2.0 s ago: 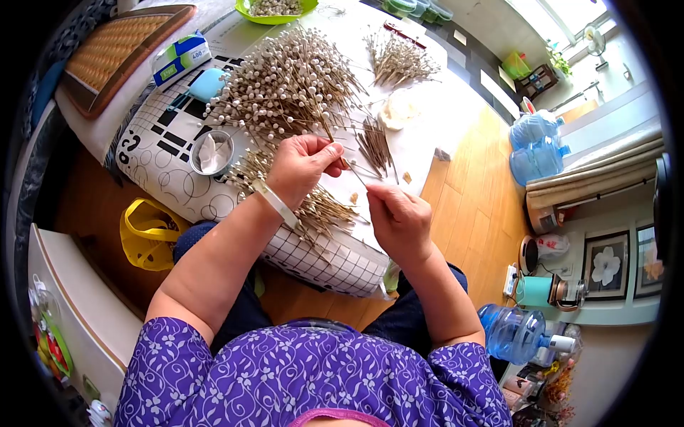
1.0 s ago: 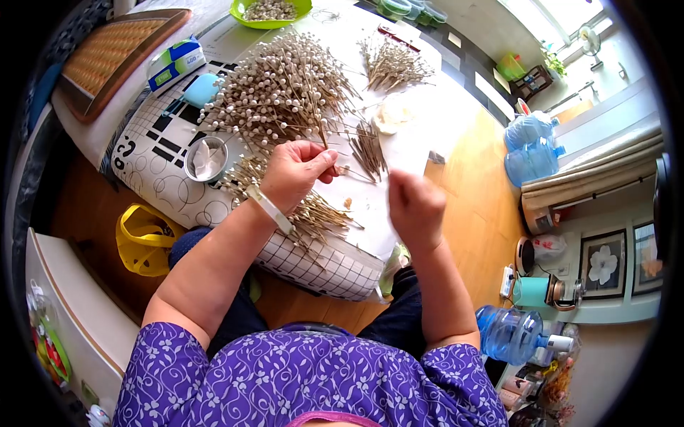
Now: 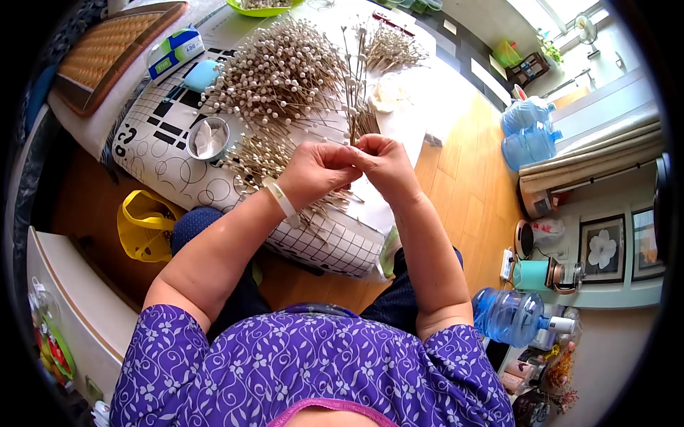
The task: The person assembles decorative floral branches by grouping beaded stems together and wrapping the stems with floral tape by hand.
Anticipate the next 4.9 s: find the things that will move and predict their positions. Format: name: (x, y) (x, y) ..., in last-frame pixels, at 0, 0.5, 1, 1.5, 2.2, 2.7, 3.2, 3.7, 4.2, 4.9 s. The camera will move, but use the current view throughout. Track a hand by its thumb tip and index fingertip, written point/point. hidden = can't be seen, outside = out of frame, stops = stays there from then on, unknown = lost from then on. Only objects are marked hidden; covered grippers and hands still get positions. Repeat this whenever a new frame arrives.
bunch of beaded stems: (353, 101) (385, 104) (407, 98) (397, 34) hidden hidden hidden hidden hidden hidden
single beaded stem: hidden hidden hidden (377, 140) (343, 145) (325, 137) (362, 156) (352, 147) stops
left hand: (360, 170)/(363, 167) (366, 170)/(372, 182) (371, 181)/(373, 184) (390, 50)/(375, 58) (307, 78)/(310, 71) (294, 88)/(299, 81) (269, 75)/(275, 69) (286, 82)/(291, 75) (284, 81)/(288, 75) (292, 85)/(296, 79)
right hand: (346, 151)/(350, 159) (375, 135)/(361, 145) (385, 154)/(366, 166) (432, 160)/(422, 156) (375, 163)/(369, 162) (355, 142)/(357, 141) (383, 177)/(388, 179) (329, 188)/(334, 186) (329, 182)/(333, 181) (323, 194)/(326, 190)

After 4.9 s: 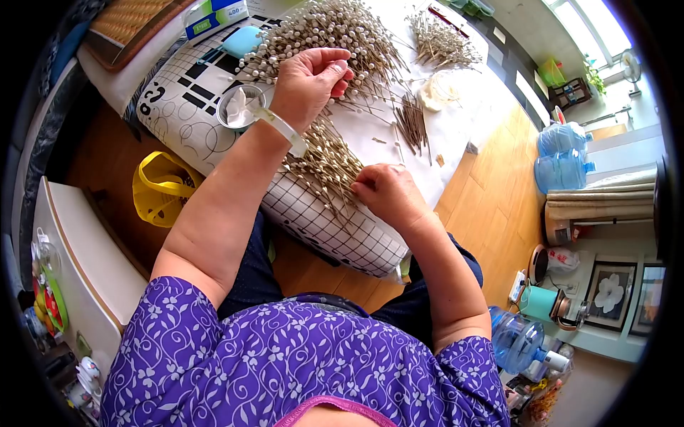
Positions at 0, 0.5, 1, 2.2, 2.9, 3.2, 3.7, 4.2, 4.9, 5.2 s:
bunch of beaded stems: hidden (367, 138) (334, 164) (354, 137) (400, 115) (431, 100) (428, 94) (427, 92) (443, 103) (451, 100)
left hand: (345, 63)/(350, 58) (345, 59)/(351, 54) (344, 59)/(350, 52) (344, 61)/(350, 52) (356, 91)/(363, 90) (407, 166)/(411, 162) (402, 149)/(401, 151) (405, 148)/(403, 155) (409, 152)/(409, 159) (410, 152)/(411, 158)
right hand: (360, 186)/(362, 182) (387, 172)/(386, 172) (356, 186)/(361, 189) (362, 170)/(367, 170) (401, 155)/(398, 161) (420, 151)/(415, 152) (416, 151)/(410, 149) (414, 149)/(410, 151) (419, 145)/(413, 149) (424, 143)/(419, 148)

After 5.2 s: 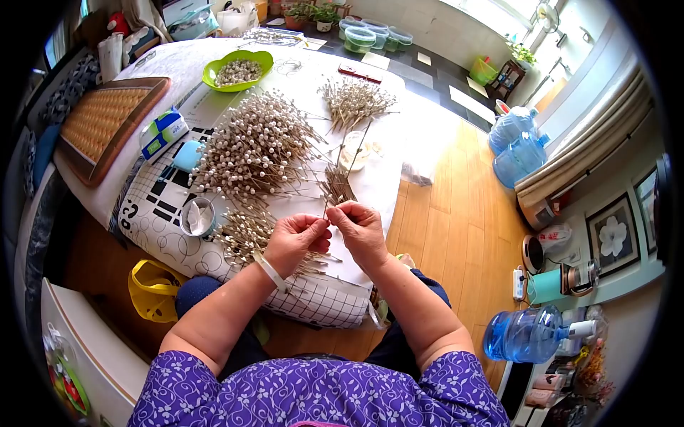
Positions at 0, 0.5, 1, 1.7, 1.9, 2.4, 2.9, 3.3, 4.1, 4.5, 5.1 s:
bunch of beaded stems: (344, 165) (341, 174) (318, 165) (340, 178) (339, 171) (344, 171) (346, 172) (338, 169) (324, 159) (316, 151) (317, 170)
single beaded stem: hidden hidden (340, 233) (360, 177) (358, 172) (356, 167) (351, 168) hidden hidden hidden hidden
thin strip of floral tape: hidden hidden hidden hidden hidden hidden hidden hidden (376, 152) (383, 144) (330, 215)
left hand: (323, 222)/(328, 225) (327, 226)/(332, 230) (309, 215)/(313, 217) (325, 228)/(328, 229) (324, 226)/(327, 228) (325, 226)/(327, 226) (323, 226)/(326, 229) (324, 225)/(327, 227) (311, 216)/(313, 218) (305, 209)/(309, 212) (313, 217)/(317, 220)
right hand: (332, 211)/(330, 216) (331, 211)/(331, 215) (350, 243)/(360, 240) (351, 195)/(349, 198) (344, 195)/(344, 199) (342, 194)/(341, 196) (351, 192)/(343, 195) (329, 211)/(328, 208) (383, 156)/(388, 154) (390, 149)/(391, 149) (339, 222)/(341, 224)

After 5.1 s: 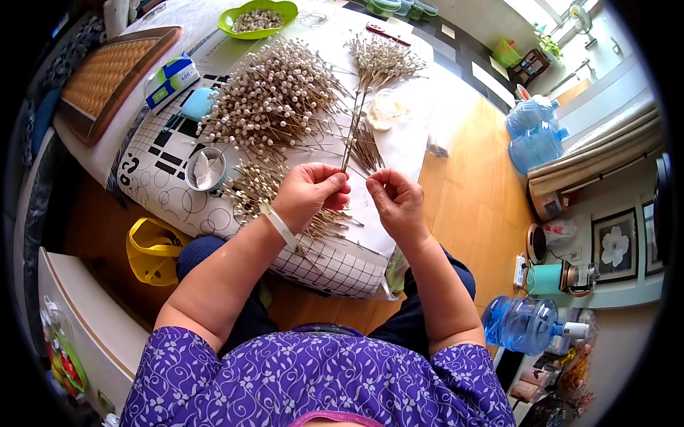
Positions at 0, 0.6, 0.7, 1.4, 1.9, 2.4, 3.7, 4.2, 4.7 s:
bunch of beaded stems: (353, 123) (351, 120) (350, 120) (346, 118) (343, 114) (377, 130) (393, 138) (395, 136) (393, 132)
thin strip of floral tape: (361, 174) (358, 174) (357, 172) (348, 177) (343, 175) (360, 168) (382, 199) stops
right hand: (370, 183)/(372, 185) (367, 182)/(371, 183) (367, 180)/(370, 180) (354, 186)/(357, 185) (350, 193)/(352, 191) (368, 158)/(362, 157) (365, 167)/(362, 165) stops

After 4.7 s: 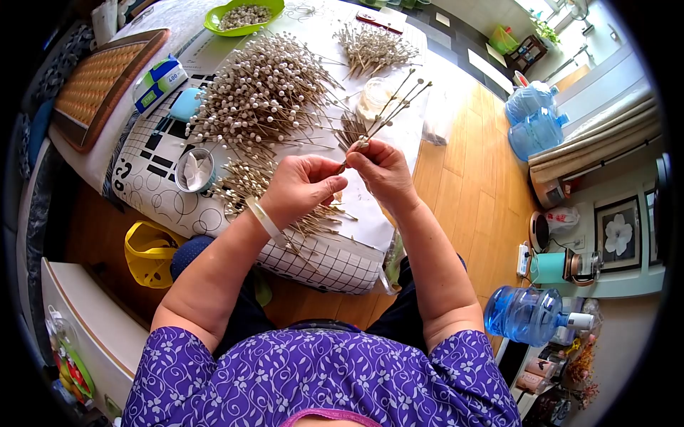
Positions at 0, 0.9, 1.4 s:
left hand: (341, 178)/(344, 175) (337, 172)/(340, 175) (330, 166)/(335, 171)

